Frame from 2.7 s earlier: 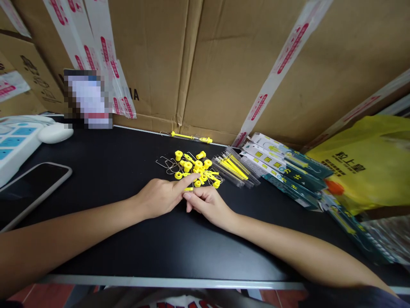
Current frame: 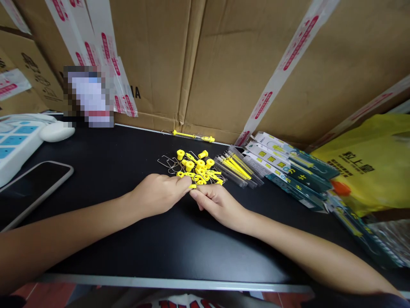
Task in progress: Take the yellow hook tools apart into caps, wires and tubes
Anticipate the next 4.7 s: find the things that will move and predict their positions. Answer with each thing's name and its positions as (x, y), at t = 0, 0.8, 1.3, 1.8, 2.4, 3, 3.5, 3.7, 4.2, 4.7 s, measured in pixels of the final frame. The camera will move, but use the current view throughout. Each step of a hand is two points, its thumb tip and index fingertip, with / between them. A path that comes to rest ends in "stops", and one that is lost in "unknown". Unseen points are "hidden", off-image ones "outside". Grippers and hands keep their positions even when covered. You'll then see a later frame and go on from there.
clear tube with yellow rod: (192, 187) (192, 186) (192, 185) (192, 184) (168, 152) (174, 154) (182, 188) (174, 190) (182, 160) (182, 167)
yellow ring cap: hidden hidden hidden hidden hidden hidden (168, 197) (167, 192) (179, 156) (187, 182)
left hand: (186, 186)/(180, 189) (184, 186)/(179, 189) (181, 186)/(178, 189) (183, 185)/(177, 188) (175, 154)/(171, 164) (174, 158)/(175, 167) (192, 182)/(189, 186) (189, 172)/(190, 174) (175, 154)/(177, 150) (184, 162)/(183, 165)
right hand: (190, 193)/(202, 210) (190, 194)/(205, 207) (192, 191)/(204, 210) (191, 195)/(205, 216) (190, 183)/(200, 188) (178, 162)/(184, 164) (190, 188)/(190, 183) (191, 187)/(198, 183) (204, 167)/(208, 170) (192, 180)/(190, 180)

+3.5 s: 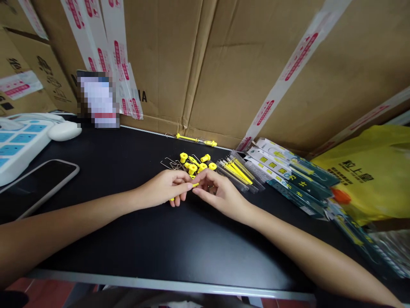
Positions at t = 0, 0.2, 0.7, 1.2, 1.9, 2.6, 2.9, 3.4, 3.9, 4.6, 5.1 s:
clear tube with yellow rod: (186, 190) (178, 192) (186, 162) (186, 170) (172, 158) (172, 159) (180, 161) (193, 169) (240, 160) (240, 159) hidden
yellow ring cap: (172, 198) (171, 194) (184, 159) (191, 184) (192, 195) hidden hidden hidden hidden hidden hidden
left hand: (196, 184)/(193, 189) (193, 175)/(194, 177) (181, 156)/(182, 153) (189, 165)/(187, 167) (176, 149)/(177, 153) (176, 150)/(176, 155) (185, 161)/(184, 164) (192, 176)/(193, 170) (193, 199)/(197, 202) (192, 201)/(199, 204) (191, 201)/(195, 203)
right hand: (194, 191)/(193, 186) (195, 190)/(202, 186) (208, 171)/(212, 174) (197, 182)/(193, 183) (190, 197)/(193, 190) (180, 169)/(180, 162) (190, 172)/(189, 179) (203, 177)/(203, 181) (244, 168)/(247, 171) (241, 165)/(247, 167) (207, 148)/(208, 140)

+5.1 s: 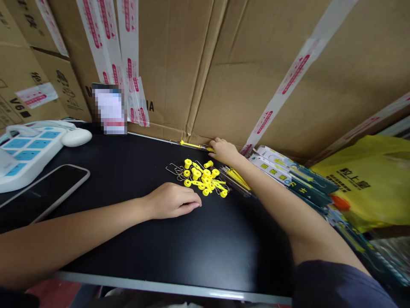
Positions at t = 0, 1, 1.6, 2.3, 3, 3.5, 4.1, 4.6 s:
yellow hook tool with wire loop: (197, 146) (187, 189) (200, 196) (200, 196) (200, 200) stops
small yellow end cap: hidden hidden (217, 195) (218, 196) (215, 203) (215, 202) (215, 205) (214, 201)
left hand: (196, 205)/(200, 207) (197, 194)/(211, 186) (198, 200)/(205, 191) (198, 200)/(205, 192) (196, 202)/(202, 197) (198, 206)/(203, 196) stops
right hand: (210, 153)/(211, 147) (203, 190)/(205, 188) (215, 198)/(213, 193) (217, 195)/(221, 205) (213, 209)/(217, 206) (213, 204)/(218, 211) (214, 208)/(216, 209) (212, 203)/(214, 208)

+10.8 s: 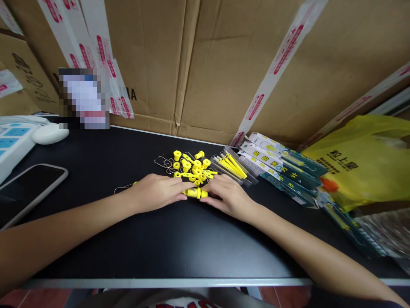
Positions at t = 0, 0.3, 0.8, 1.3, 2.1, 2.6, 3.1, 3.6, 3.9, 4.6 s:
small yellow end cap: (204, 194) (206, 195) (204, 193) (206, 195) (206, 195) (205, 193) (206, 193) (207, 195) (208, 191) (173, 165)
right hand: (201, 201)/(203, 196) (202, 201)/(204, 194) (203, 197)/(207, 198) (202, 204)/(206, 193) (203, 199)/(206, 195) (204, 197)/(206, 194) (202, 198)/(204, 193) (205, 197)/(206, 195) (207, 194)/(207, 191) (173, 170)/(174, 165)

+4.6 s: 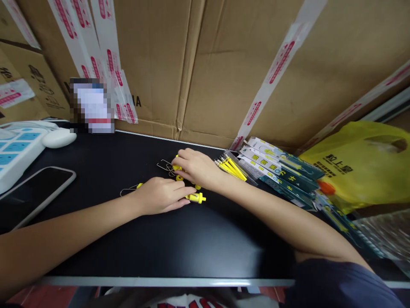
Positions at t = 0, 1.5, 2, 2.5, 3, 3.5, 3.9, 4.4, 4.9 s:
yellow hook tool with wire loop: (190, 197) (189, 193) (189, 191) (188, 193) (186, 187) (193, 186) (192, 184) (190, 184) (189, 190)
small yellow end cap: (176, 168) (162, 174) stops
left hand: (188, 201)/(193, 192) (188, 197)/(192, 188) (189, 196)/(192, 186) (189, 197)/(193, 184) (184, 198)/(192, 180) (182, 191)/(197, 176) (189, 191)/(195, 173) (187, 189)/(191, 178) (189, 195)/(189, 191)

